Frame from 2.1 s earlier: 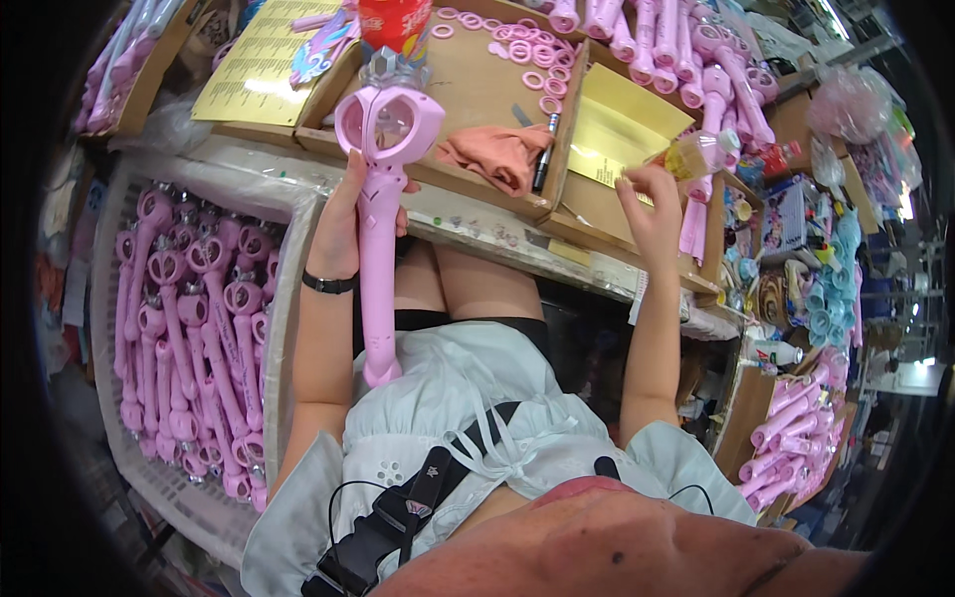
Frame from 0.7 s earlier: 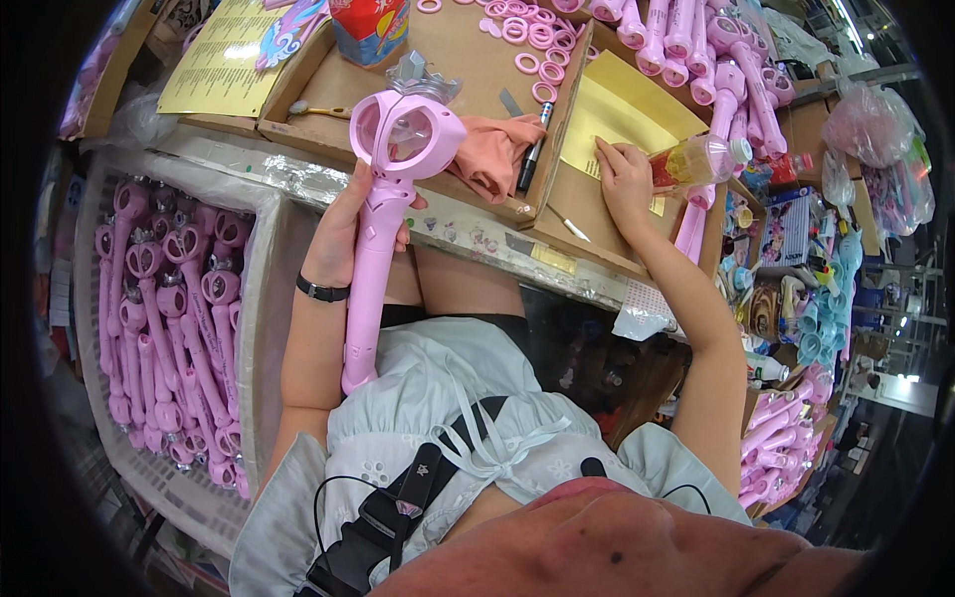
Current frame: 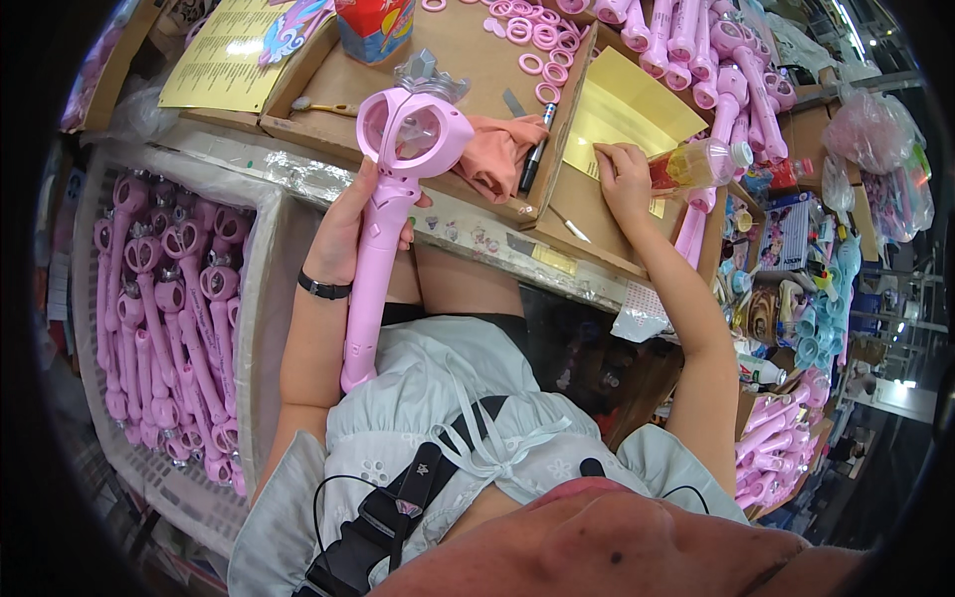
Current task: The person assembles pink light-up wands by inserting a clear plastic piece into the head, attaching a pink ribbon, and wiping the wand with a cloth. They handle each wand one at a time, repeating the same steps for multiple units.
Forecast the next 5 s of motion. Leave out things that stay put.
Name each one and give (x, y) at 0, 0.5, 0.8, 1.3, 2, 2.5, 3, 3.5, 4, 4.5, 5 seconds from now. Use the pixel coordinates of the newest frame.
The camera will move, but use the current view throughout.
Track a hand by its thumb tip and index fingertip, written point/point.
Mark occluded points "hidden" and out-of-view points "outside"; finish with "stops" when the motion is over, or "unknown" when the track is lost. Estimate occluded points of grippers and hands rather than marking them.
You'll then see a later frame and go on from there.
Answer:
pink light-up wand: (385, 219) (384, 220) (384, 220) (385, 220) (385, 221) (386, 221) (386, 220) (387, 229) (242, 243) (328, 235) (342, 262)
clear printed label sticker: hidden hidden hidden hidden hidden hidden hidden hidden (631, 141) (642, 249) (458, 257)
right hand: (600, 154)/(601, 149) (601, 154)/(603, 147) (599, 156)/(600, 147) (613, 152)/(616, 147) (612, 153)/(615, 149) (621, 149)/(619, 146) (622, 150)/(624, 144) (624, 154)/(627, 144) (640, 130)/(641, 124) (680, 253)/(697, 240) (495, 248)/(508, 233)

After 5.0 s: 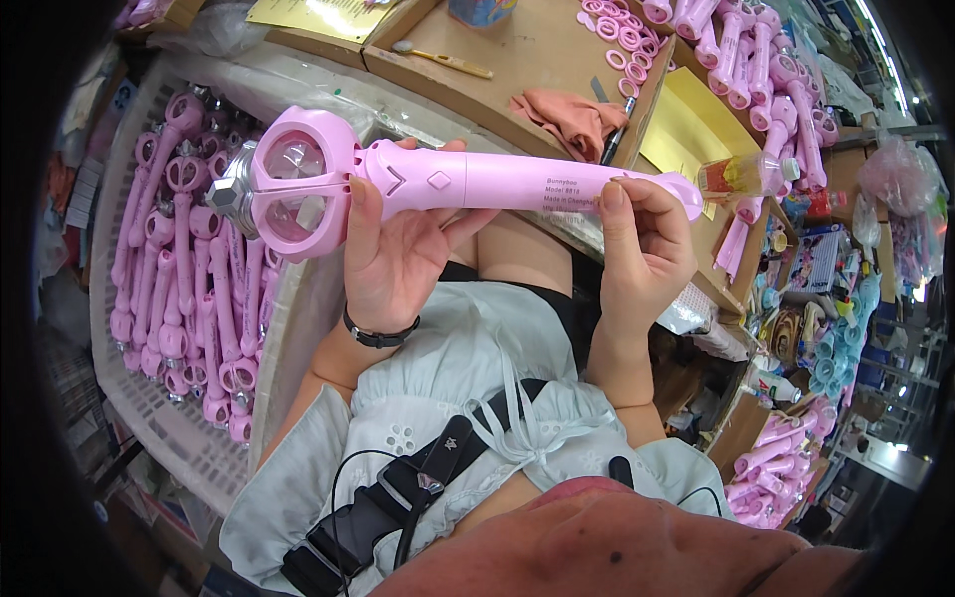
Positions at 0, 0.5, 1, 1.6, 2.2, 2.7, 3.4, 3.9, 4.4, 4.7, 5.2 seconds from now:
pink light-up wand: (452, 181) (454, 179) (454, 179) (453, 179) (505, 189) (438, 212) (447, 134) (461, 156) (531, 139) (490, 156) (484, 161)
clear printed label sticker: (569, 196) (566, 190) (564, 189) (563, 190) (544, 186) (450, 227) hidden hidden (518, 223) (498, 255) (497, 256)
right hand: (605, 192)/(617, 183) (604, 183)/(612, 176) (601, 184)/(609, 177) (598, 185)/(607, 178) (543, 188)/(590, 172) (581, 237)/(631, 201) (456, 253)/(485, 218) (463, 341)/(443, 317) (486, 276)/(502, 245) (476, 313)/(482, 280) (476, 318)/(477, 278)

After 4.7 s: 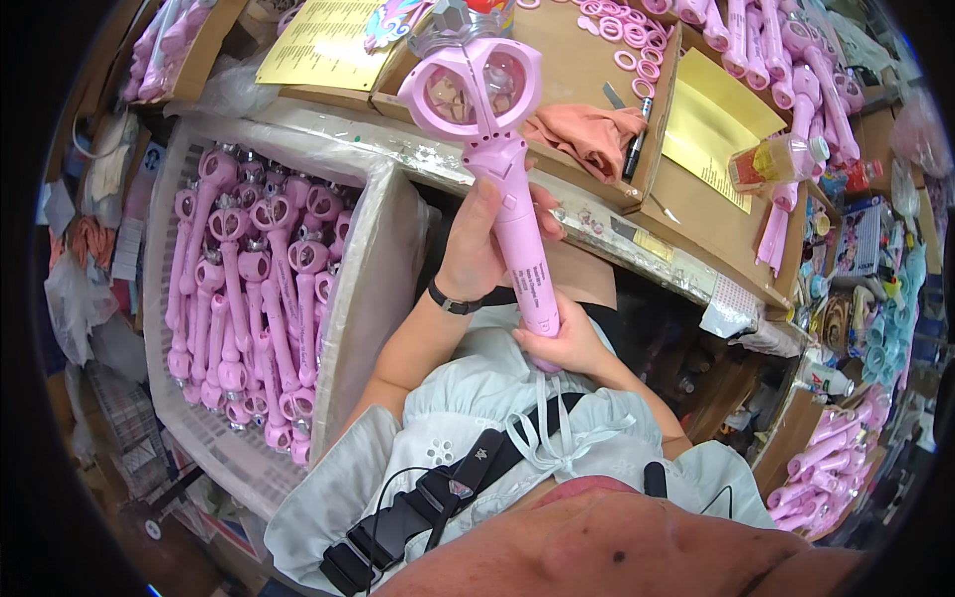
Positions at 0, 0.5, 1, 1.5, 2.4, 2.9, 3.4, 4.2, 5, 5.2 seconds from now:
pink light-up wand: (506, 187) (501, 193) (495, 190) (677, 25) (761, 4) stops
pink light-up wand: hidden hidden hidden hidden hidden hidden hidden (282, 323) (207, 385) (212, 235)
small bottle of yellow liquid: (776, 163) (776, 163) (776, 163) (776, 163) (776, 163) (774, 148) (718, 106) (709, 111) stops
clear printed label sticker: (530, 281) (528, 282) (532, 280) (683, 40) hidden hidden hidden hidden hidden hidden
left hand: (495, 185)/(530, 167) (506, 192)/(512, 156) (437, 170)/(500, 138) (505, 195)/(520, 184) (542, 255)/(553, 249) (556, 310)/(564, 289) (531, 318)/(536, 296) (273, 321)/(288, 325) (256, 384)/(214, 389) (333, 330)/(287, 319)
right hand: (516, 336)/(521, 303) (516, 342)/(516, 302) (521, 344)/(520, 307) (667, 114)/(657, 102) (742, 23)/(762, 12) (757, 144)/(791, 142) (688, 113)/(730, 99) (810, 189)/(817, 180) (557, 123)/(571, 118) (620, 96)/(615, 97)

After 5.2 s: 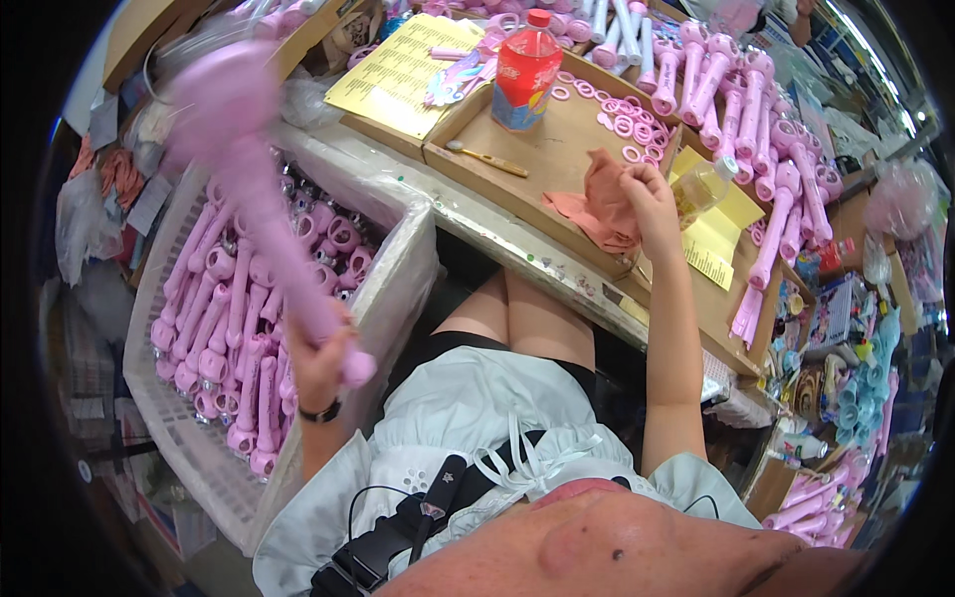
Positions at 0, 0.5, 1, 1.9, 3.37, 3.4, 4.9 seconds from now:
pink light-up wand: (266, 209) (532, 228) (532, 246) (611, 238) (485, 232) (486, 230) (463, 253)
orange cloth: (600, 206) (641, 224) (631, 215) (622, 233) (507, 360) (508, 360) (491, 379)
left hand: (348, 330)/(309, 307) (497, 349)/(506, 303) (503, 348)/(513, 304) (490, 267)/(527, 274) (417, 160)/(481, 170) (418, 160)/(480, 172) (406, 190)/(466, 185)
right hand: (622, 180)/(618, 182) (689, 219)/(685, 211) (578, 226)/(581, 213) (602, 227)/(602, 210) (557, 336)/(514, 320) (559, 335)/(512, 321) (547, 319)/(538, 321)

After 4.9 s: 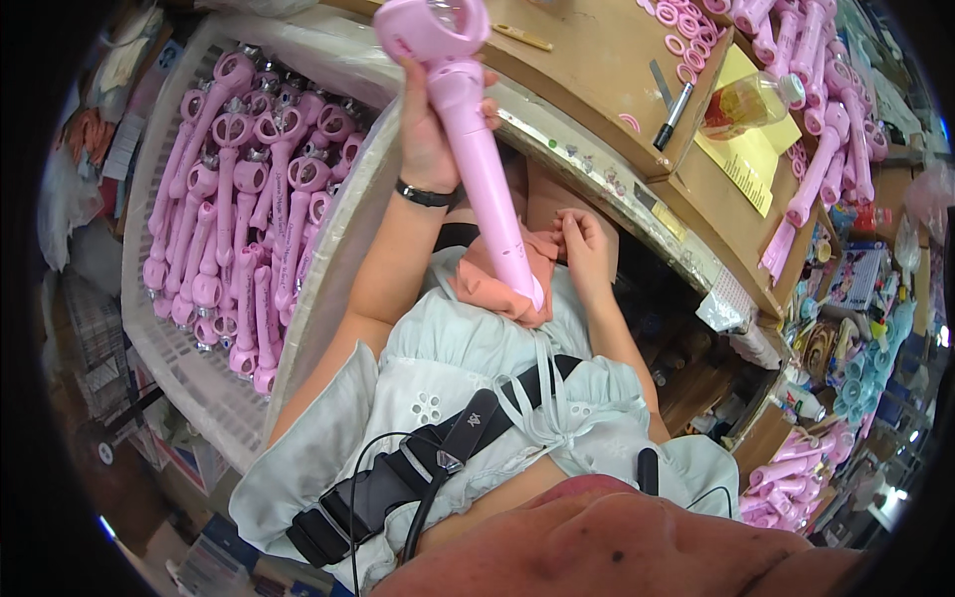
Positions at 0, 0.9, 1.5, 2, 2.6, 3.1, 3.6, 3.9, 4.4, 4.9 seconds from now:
pink light-up wand: (470, 137) (392, 150) (356, 142) (428, 134) (399, 152) (464, 157) (493, 167) (524, 173) (553, 178) (568, 178)
orange cloth: (500, 281) (499, 276) (636, 221) (529, 179) (473, 179) (552, 190) (597, 212) (671, 226) (605, 182) (600, 180)
left hand: (398, 63)/(476, 56) (279, 117)/(381, 55) (267, 88)/(363, 46) (365, 75)/(474, 74) (375, 106)/(430, 101) (411, 94)/(514, 108) (450, 90)/(551, 129) (530, 113)/(564, 142) (579, 155)/(585, 143) (603, 217)/(585, 143)
right hand: (566, 216)/(555, 216) (538, 251)/(543, 229) (689, 199)/(714, 166) (494, 247)/(496, 214) (530, 168)/(522, 151) (603, 178)/(590, 168) (653, 168)/(648, 158) (687, 194)/(701, 185) (601, 139)/(639, 100) (591, 151)/(669, 105)

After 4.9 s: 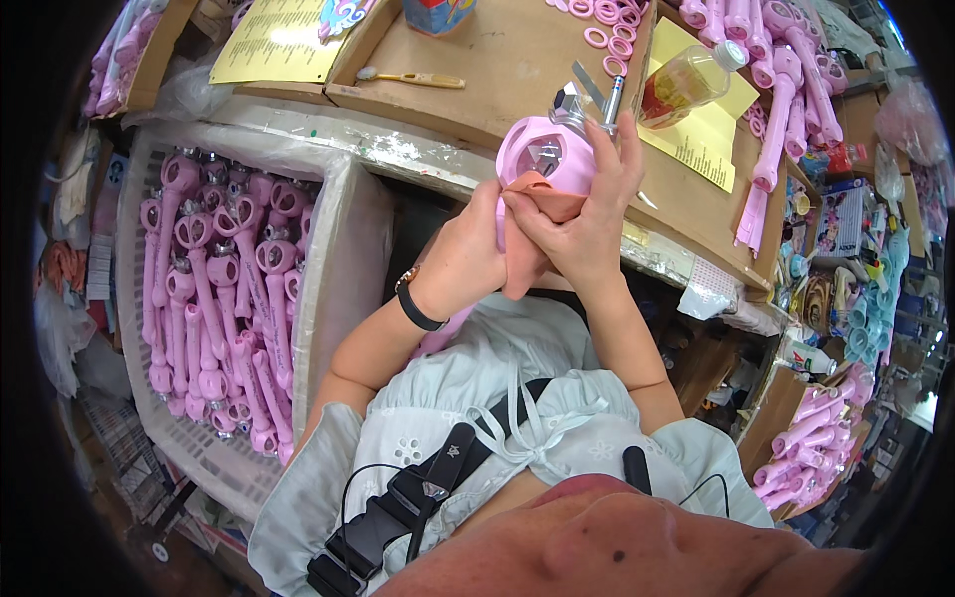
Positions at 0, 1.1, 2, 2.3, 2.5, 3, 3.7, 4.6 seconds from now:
pink light-up wand: (504, 224) (509, 239) (507, 261) (506, 261) (508, 263) (504, 261) (470, 252) (477, 259)
orange cloth: (533, 224) (563, 258) (567, 269) (548, 260) (563, 258) (571, 256) (590, 276) (563, 284)
left hand: (548, 255)/(515, 181) (526, 270)/(502, 212) (486, 196)/(551, 229) (493, 205)/(544, 209) (492, 204)/(545, 211) (479, 200)/(538, 232) (431, 187)/(504, 218) (449, 190)/(515, 225)
right hand: (519, 193)/(588, 123) (592, 191)/(622, 145) (559, 221)/(621, 157) (550, 215)/(619, 167) (568, 213)/(616, 169) (614, 193)/(610, 171) (635, 234)/(631, 230) (572, 231)/(585, 227)

